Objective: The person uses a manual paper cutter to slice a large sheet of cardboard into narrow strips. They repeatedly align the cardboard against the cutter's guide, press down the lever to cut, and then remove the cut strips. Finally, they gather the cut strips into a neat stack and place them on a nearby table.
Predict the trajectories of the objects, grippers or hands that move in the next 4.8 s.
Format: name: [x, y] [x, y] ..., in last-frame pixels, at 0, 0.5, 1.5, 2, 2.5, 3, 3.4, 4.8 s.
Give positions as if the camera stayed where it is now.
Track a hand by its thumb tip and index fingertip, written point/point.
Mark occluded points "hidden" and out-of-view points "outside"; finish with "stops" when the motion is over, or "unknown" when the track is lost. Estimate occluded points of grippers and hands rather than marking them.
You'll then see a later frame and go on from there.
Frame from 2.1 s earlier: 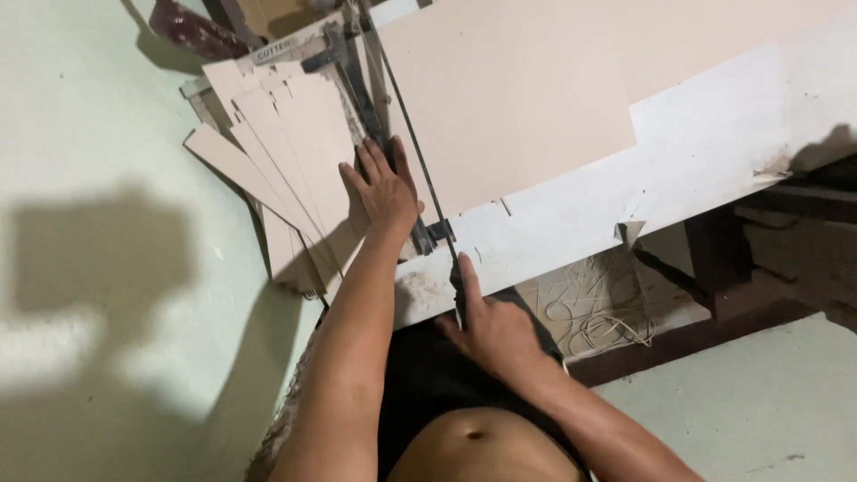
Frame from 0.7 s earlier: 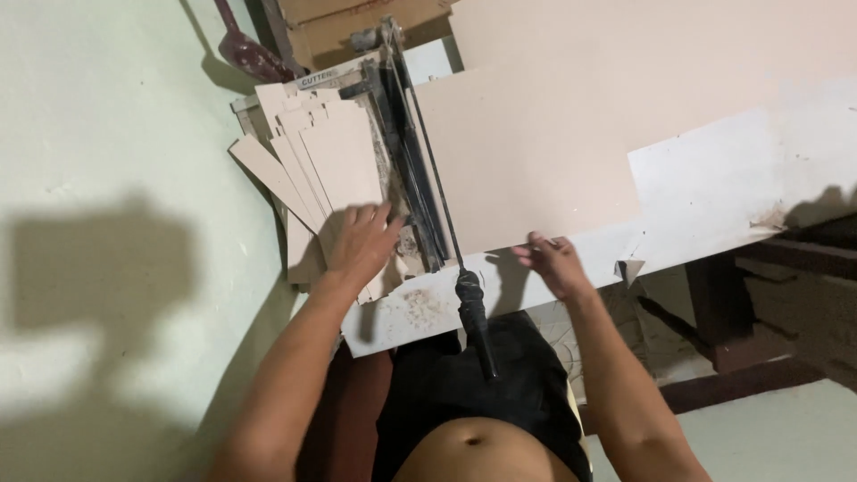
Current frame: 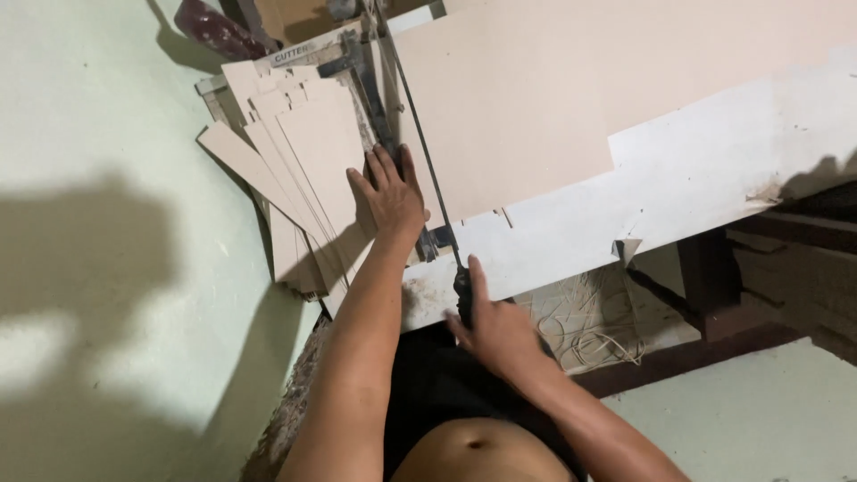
smaller beige cardboard sheet: [493, 110] [493, 110] [491, 121] [489, 124] [489, 124] [476, 128] [467, 123] [488, 153]
left hand: [427, 217]/[404, 153] [452, 215]/[444, 208] [433, 213]/[406, 146] [425, 215]/[404, 151] [432, 198]/[436, 191] [396, 217]/[401, 192] [423, 212]/[398, 154] [396, 236]/[396, 221]
right hand: [452, 318]/[480, 256] [492, 290]/[498, 250] [499, 207]/[496, 209] [457, 308]/[473, 256] [490, 277]/[491, 258] [500, 218]/[499, 231] [486, 203]/[491, 229] [558, 205]/[566, 181]

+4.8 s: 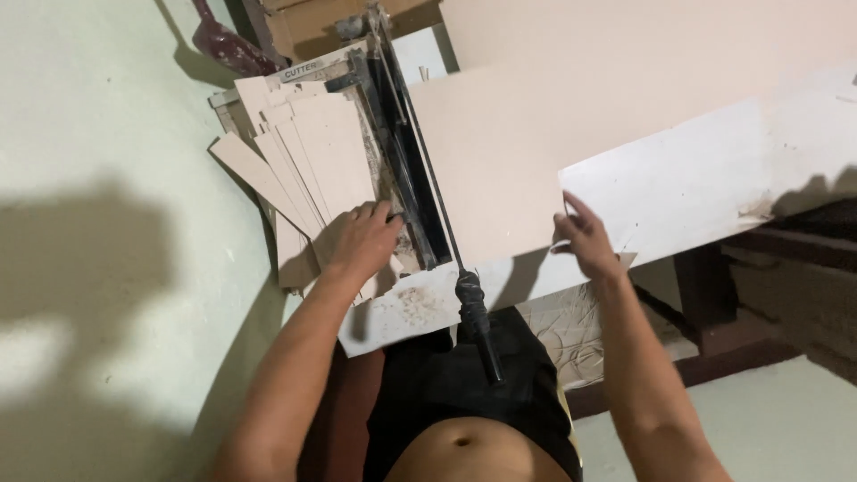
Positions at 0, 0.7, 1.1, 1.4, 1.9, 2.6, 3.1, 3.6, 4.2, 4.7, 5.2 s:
smaller beige cardboard sheet: [489, 163] [469, 134] [469, 134] [469, 134] [479, 155] [461, 132] [461, 132] [461, 132] [469, 171] [441, 148] [453, 143]
left hand: [398, 241]/[398, 228] [428, 225]/[405, 161] [431, 228]/[409, 161] [445, 230]/[442, 227] [394, 231]/[396, 223] [428, 218]/[407, 156] [429, 218]/[406, 159] [438, 211]/[435, 190] [389, 255]/[396, 246] [439, 228]/[412, 176] [433, 230]/[413, 166]
right hand: [556, 214]/[564, 191] [467, 311]/[514, 228] [465, 317]/[478, 264] [496, 269]/[497, 244] [541, 223]/[542, 195] [462, 297]/[499, 226] [468, 320]/[476, 266] [465, 327]/[487, 266] [514, 230]/[517, 200] [498, 207]/[493, 179] [472, 311]/[478, 265]

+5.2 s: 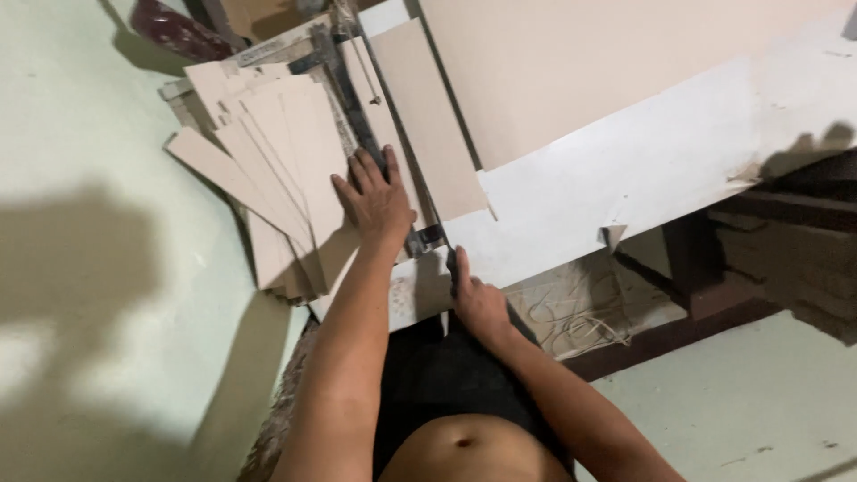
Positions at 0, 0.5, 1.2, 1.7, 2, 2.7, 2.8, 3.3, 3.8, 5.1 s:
smaller beige cardboard sheet: [428, 123] [428, 123] [427, 119] [431, 145] [406, 133] [419, 124] [419, 124] [419, 124] [417, 112] [392, 138]
left hand: [415, 216]/[388, 149] [429, 205]/[435, 201] [363, 258]/[366, 254] [373, 256]/[377, 248] [396, 218]/[395, 185] [411, 203]/[382, 152] [413, 204]/[385, 140] [430, 226]/[428, 209] [383, 255]/[386, 237] [411, 205]/[387, 143]
right hand: [461, 298]/[464, 250] [466, 248]/[471, 235] [451, 214]/[487, 187] [467, 217]/[474, 187] [453, 204]/[454, 173] [441, 306]/[465, 248] [453, 287]/[463, 247] [462, 254]/[462, 246] [438, 191]/[460, 174] [461, 228]/[465, 197]

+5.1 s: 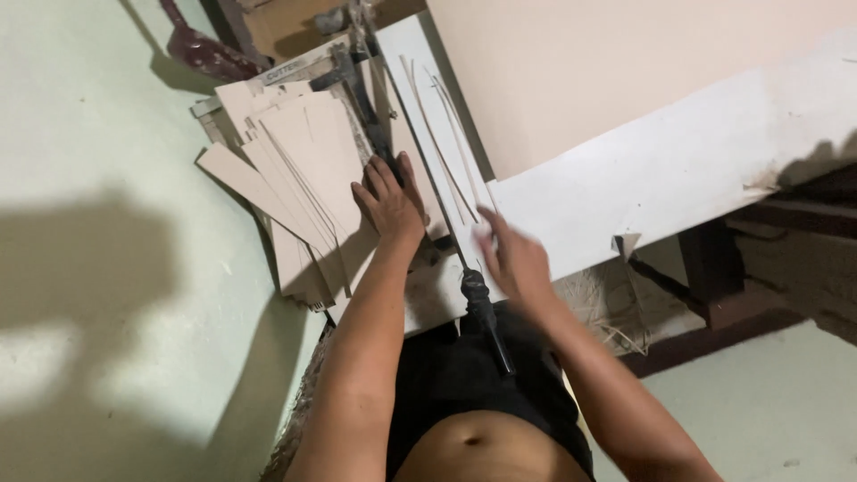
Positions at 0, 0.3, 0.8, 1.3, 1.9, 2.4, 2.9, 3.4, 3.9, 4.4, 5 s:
paper cutter blade lever with black handle: [445, 214] [438, 198] [444, 212] stops
smaller beige cardboard sheet: [404, 150] [404, 150] [402, 155] [349, 195] hidden hidden hidden hidden hidden hidden hidden
stack of cardboard strips: [295, 185] [295, 185] [295, 185] [295, 185] [295, 185] [295, 185] [295, 185] [295, 185] [295, 185] [295, 185] [326, 186]
bunch of thin cardboard trimmings: [446, 145] [446, 145] [446, 145] [446, 145] [449, 144] [461, 161] [540, 247] [563, 267] [678, 336] hidden hidden
left hand: [423, 215]/[399, 157] [427, 220]/[402, 159] [448, 239]/[443, 220] [400, 301]/[400, 276] [460, 463]/[457, 447] [484, 472]/[466, 470] [445, 450]/[438, 446] [408, 429]/[398, 410] [424, 401]/[413, 383] [432, 391]/[415, 376] [290, 237]/[250, 239]
right hand: [472, 238]/[475, 208] [477, 299]/[478, 254] [486, 357]/[504, 290] [578, 348]/[591, 305] [465, 214]/[499, 195] [506, 207]/[512, 203] [583, 284]/[587, 258] [604, 310]/[596, 296] [660, 383]/[681, 378] [705, 236]/[708, 207] [341, 251]/[355, 219]

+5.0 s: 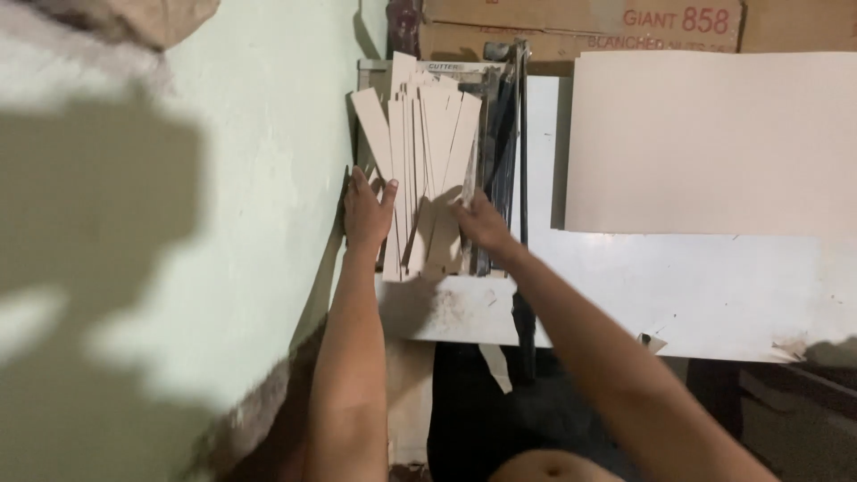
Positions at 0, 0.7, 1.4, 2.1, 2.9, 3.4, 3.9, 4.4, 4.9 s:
stack of cardboard strips: [419, 171] [405, 190] [410, 209] [403, 262] [398, 197] [411, 195] [409, 194] [405, 186] [410, 191]
left hand: [396, 181]/[357, 171] [390, 209]/[378, 211] [407, 221]/[373, 229] [406, 267]/[380, 261] [408, 198]/[372, 203] [387, 199]/[376, 187] [395, 205]/[373, 197] [389, 207]/[379, 189] [392, 190]/[367, 184]
right hand: [442, 205]/[455, 193] [403, 218]/[423, 198] [425, 229]/[441, 225] [413, 272]/[435, 267] [429, 200]/[438, 211] [411, 209]/[445, 204] [409, 206]/[445, 187] [394, 197]/[436, 172] [398, 195]/[437, 178]

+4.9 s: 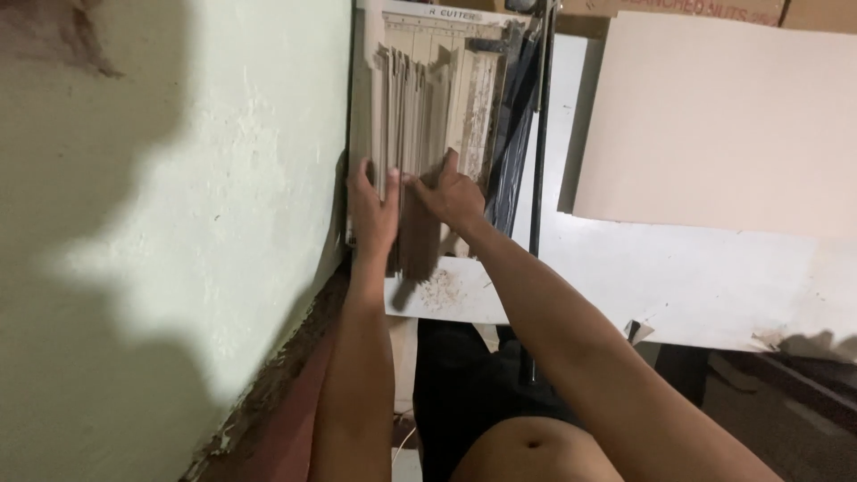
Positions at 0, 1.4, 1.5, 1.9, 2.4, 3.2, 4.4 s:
stack of cardboard strips: [408, 158] [416, 177] [417, 176] [424, 189] [406, 176] [407, 161] [583, 176]
left hand: [395, 168]/[363, 155] [435, 207]/[380, 167] [442, 221]/[379, 172] [458, 247]/[349, 149] [455, 237]/[365, 147] [459, 202]/[380, 145] [398, 260]/[387, 231]
right hand: [400, 173]/[444, 152] [441, 152]/[458, 105] [450, 172]/[479, 114] [412, 288]/[391, 144] [463, 305]/[448, 93] [335, 310]/[342, 65] [552, 249]/[551, 201]

